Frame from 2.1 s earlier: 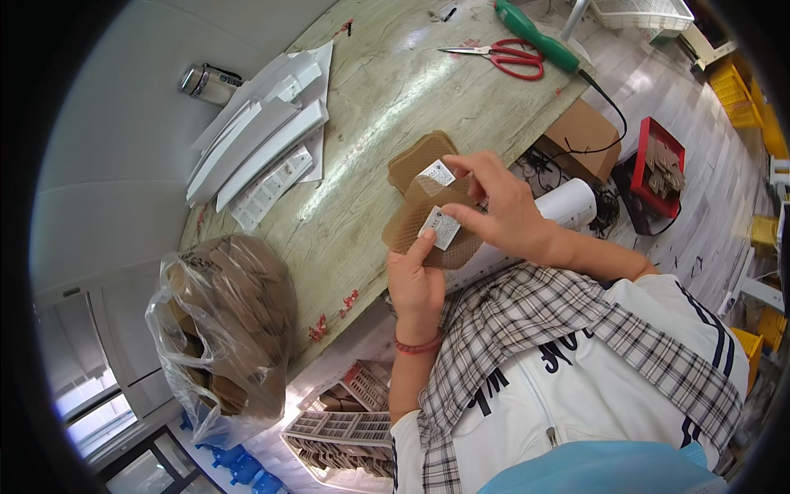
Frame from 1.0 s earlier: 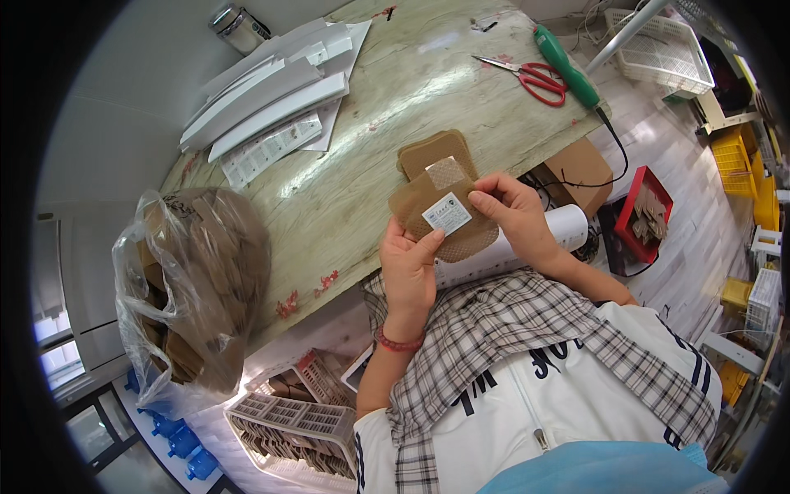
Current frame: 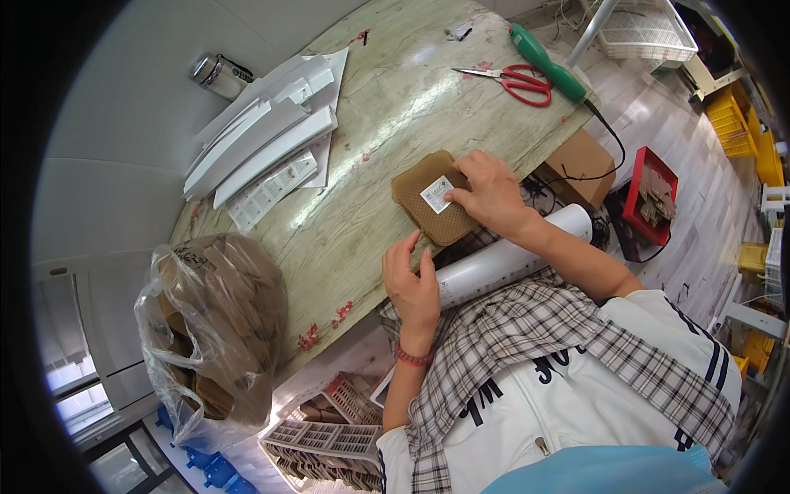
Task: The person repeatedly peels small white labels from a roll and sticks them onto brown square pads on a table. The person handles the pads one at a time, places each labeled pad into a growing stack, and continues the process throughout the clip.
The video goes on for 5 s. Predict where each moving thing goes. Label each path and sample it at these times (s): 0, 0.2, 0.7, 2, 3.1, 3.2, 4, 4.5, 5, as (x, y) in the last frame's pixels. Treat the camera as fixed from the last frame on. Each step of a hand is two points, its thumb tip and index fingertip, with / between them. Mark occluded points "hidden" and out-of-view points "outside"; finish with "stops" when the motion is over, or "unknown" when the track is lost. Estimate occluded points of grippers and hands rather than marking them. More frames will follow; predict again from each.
small white label: (438, 194) (436, 196) (437, 198) (441, 221) (448, 212) stops
right hand: (449, 194)/(457, 172) (448, 195)/(455, 178) (456, 182)/(456, 170) (461, 220)/(464, 217) (454, 192)/(457, 192) (454, 192)/(456, 191) (450, 196)/(455, 194) stops

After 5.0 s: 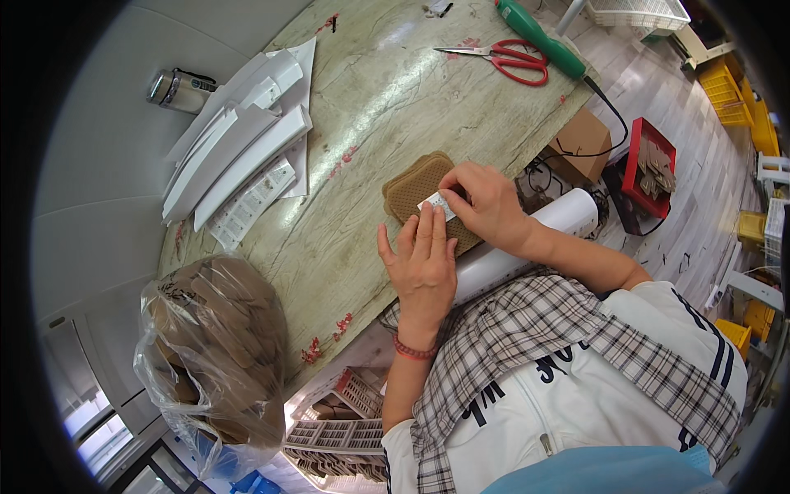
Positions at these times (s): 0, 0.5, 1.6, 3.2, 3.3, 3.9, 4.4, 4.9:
white label roll: (509, 259) (509, 259) (504, 255) (501, 236) (501, 236) (500, 245) (495, 253) (497, 260)
brown square pad: (433, 206) (433, 204) (446, 193) (477, 132) stops
brown square pad: hidden hidden (436, 204) (475, 165) (475, 165) (475, 165) (475, 165) hidden
small white label: (437, 205) (436, 205) (446, 187) (476, 129) stops
small white label: hidden hidden hidden (440, 281) (440, 281) (437, 286) (439, 310) (433, 214)
left hand: (449, 241)/(439, 208) (445, 237)/(434, 205) (428, 280)/(424, 267) (446, 291)/(431, 271) (446, 290)/(430, 271) (437, 294)/(429, 280) (409, 303)/(420, 287) (405, 291)/(410, 267)
right hand: (446, 194)/(450, 185) (441, 181)/(441, 156) (459, 143)/(459, 139) (458, 280)/(451, 261) (458, 281)/(451, 262) (452, 284)/(451, 278) (464, 301)/(460, 300) (439, 195)/(441, 194)

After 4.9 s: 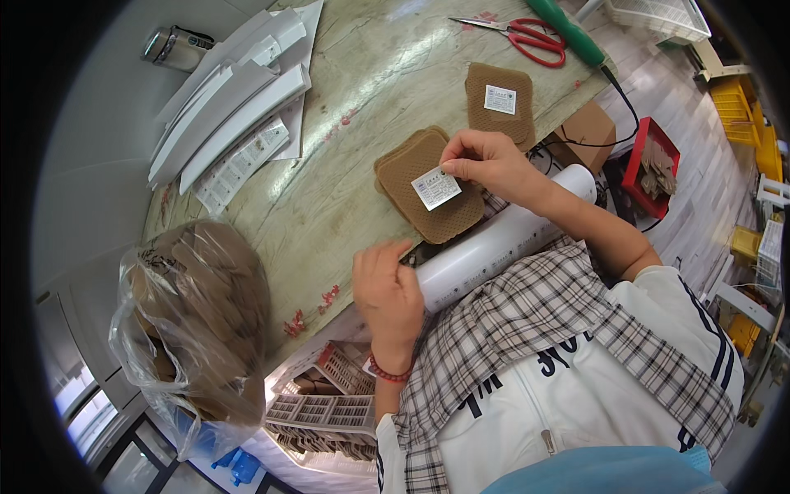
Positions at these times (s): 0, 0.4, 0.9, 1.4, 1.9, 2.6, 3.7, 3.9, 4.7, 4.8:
left hand: (400, 268)/(407, 243) (424, 252)/(430, 216) (424, 252)/(427, 208) (432, 244)/(429, 196) (434, 244)/(428, 195) (399, 250)/(393, 211) (440, 214)/(388, 167) (441, 215)/(390, 172) (443, 215)/(398, 170) (444, 218)/(411, 171)
right hand: (444, 168)/(446, 168) (441, 170)/(444, 168) (442, 172)/(447, 167) (444, 173)/(449, 168) (445, 174)/(437, 135) (440, 167)/(440, 157) (440, 159)/(443, 154) (434, 160)/(437, 156) stops

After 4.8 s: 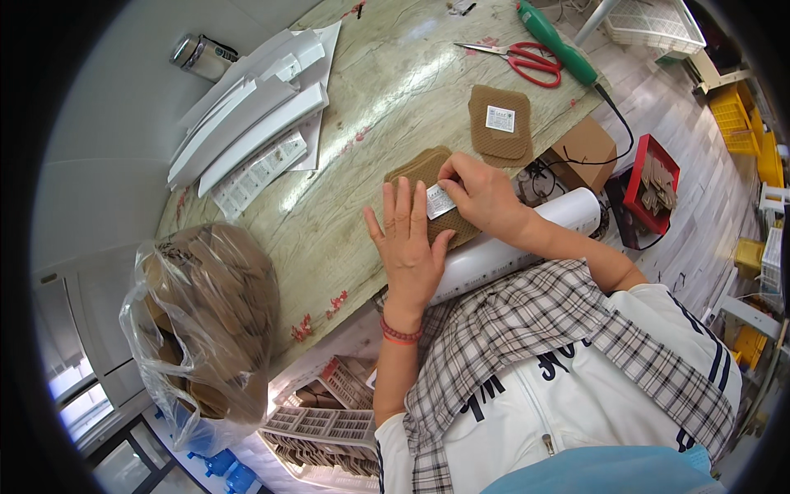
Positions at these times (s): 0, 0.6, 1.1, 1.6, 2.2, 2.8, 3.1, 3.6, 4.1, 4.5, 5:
white label roll: (506, 252) (506, 252) (503, 245) (503, 241) (459, 257) (457, 255) (457, 255) (460, 248) (441, 282) (441, 293) (440, 298)
brown square pad: (434, 199) (434, 199) (434, 201) (512, 121) (514, 113) (524, 131) stops
brown square pad: hidden hidden hidden (468, 120) (456, 127) (442, 178) (426, 199) (437, 201) stops
small white label: (438, 200) (442, 196) (433, 200) (510, 117) (517, 108) (524, 130) stops
left hand: (452, 232)/(422, 185) (455, 241)/(442, 194) (452, 271)/(435, 239) (436, 278)/(415, 256) (391, 314)/(374, 293) (400, 235)/(411, 228) (396, 194)/(399, 195) (437, 276)/(424, 244) (437, 298)/(432, 259) (477, 273)/(471, 238) (481, 278)/(482, 245)
right hand: (444, 183)/(449, 177) (448, 169)/(447, 153) (442, 167)/(440, 160) (537, 103)/(546, 81) (469, 145)/(465, 134) (449, 176)/(436, 166) (457, 218)/(448, 189) (526, 222)/(520, 194) (503, 240)/(490, 220) (501, 241)/(492, 226) (508, 247)/(507, 239)

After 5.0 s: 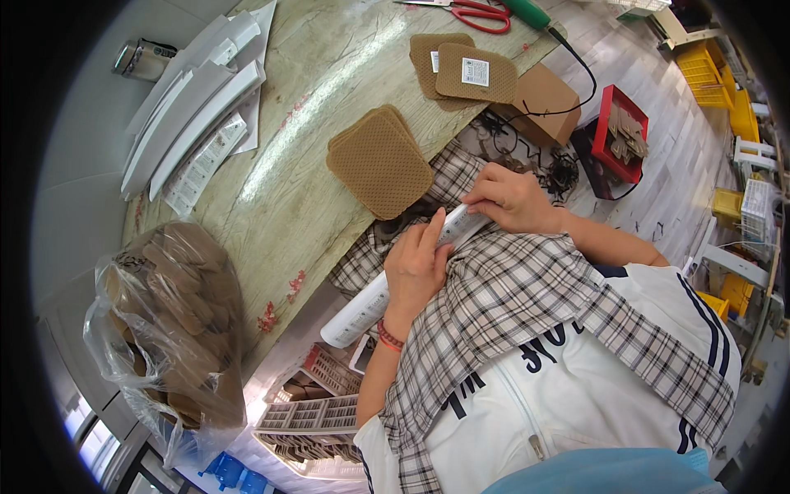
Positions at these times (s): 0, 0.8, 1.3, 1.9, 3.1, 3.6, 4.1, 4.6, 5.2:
brown square pad: (380, 164) (380, 164) (380, 164) (380, 164) (380, 164) (380, 164) (379, 166) (445, 93) (457, 96)
small white label: hidden (470, 229) (422, 175) (400, 172) (394, 176) (394, 169) (379, 163) (446, 89) (459, 93)
left hand: (447, 247)/(443, 210) (459, 250)/(445, 207) (442, 236)/(430, 212) (441, 234)/(417, 200) (442, 234)/(413, 194) (440, 230)/(412, 187) (419, 230)/(404, 205) (429, 257)/(413, 231) (428, 252)/(421, 229)
right hand: (473, 210)/(471, 201) (485, 226)/(492, 218) (425, 146)/(427, 145) (400, 150)/(405, 147) (401, 156)/(391, 129) (403, 139)/(409, 119) (382, 132)/(380, 121) (450, 87)/(451, 68) (457, 227)/(454, 217)

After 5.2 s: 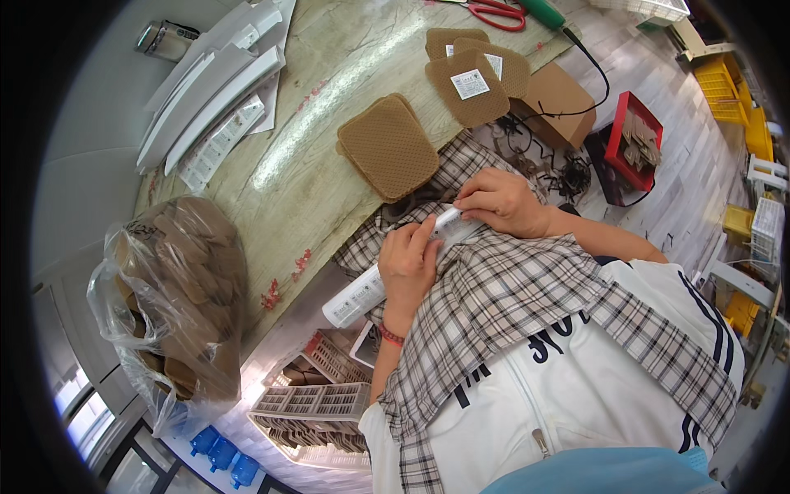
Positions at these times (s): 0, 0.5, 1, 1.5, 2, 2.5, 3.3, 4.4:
white label roll: (405, 263) (408, 265) (409, 269) (411, 271) (410, 271) (406, 263) (416, 258) (421, 258)
small white label: hidden hidden hidden hidden hidden hidden (469, 220) (417, 160)
left hand: (437, 241)/(431, 218) (440, 243)/(435, 218) (442, 245)/(440, 221) (441, 245)/(442, 222) (455, 236)/(452, 220) (446, 225)/(444, 216) (447, 227)/(445, 213) (448, 215)/(423, 182)
right hand: (467, 217)/(464, 207) (470, 216)/(470, 206) (472, 215)/(475, 208) (475, 221)/(478, 210) (473, 223)/(472, 212) (470, 216)/(469, 214) (486, 215)/(489, 211) (422, 139)/(428, 135)

